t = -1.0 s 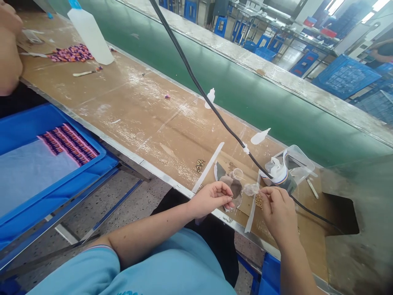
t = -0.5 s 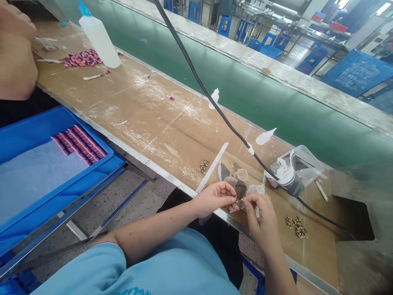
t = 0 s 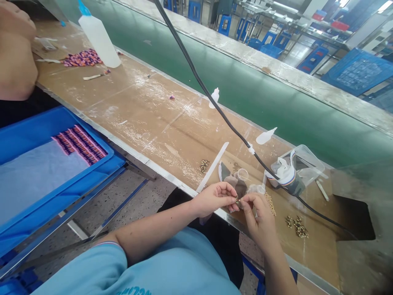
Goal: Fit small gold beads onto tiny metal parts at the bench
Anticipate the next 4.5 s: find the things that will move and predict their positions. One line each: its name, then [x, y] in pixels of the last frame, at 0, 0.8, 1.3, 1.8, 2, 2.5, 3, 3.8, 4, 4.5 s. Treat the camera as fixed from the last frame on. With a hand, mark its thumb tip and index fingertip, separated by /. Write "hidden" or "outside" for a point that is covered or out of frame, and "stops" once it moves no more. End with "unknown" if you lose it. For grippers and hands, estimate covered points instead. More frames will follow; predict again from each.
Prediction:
left hand: [241, 200]/[235, 197] [242, 200]/[235, 197] [241, 199]/[234, 196] [237, 193]/[230, 190] [237, 193]/[230, 191] [239, 197]/[233, 194] [240, 198]/[233, 195] [241, 198]/[234, 197] [241, 198]/[233, 197] [242, 203]/[235, 200]
right hand: [244, 201]/[241, 205] [243, 201]/[241, 206] [246, 200]/[243, 204] [241, 200]/[238, 201] [245, 200]/[241, 202] [243, 199]/[241, 202] [242, 200]/[239, 203] [244, 208]/[240, 199] [241, 210]/[237, 200] [241, 207]/[239, 203]

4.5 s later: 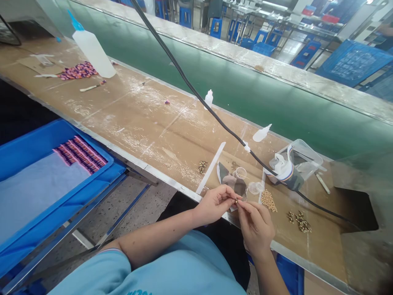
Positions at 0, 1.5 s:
right hand: [241, 205]/[239, 202] [280, 213]/[277, 214]

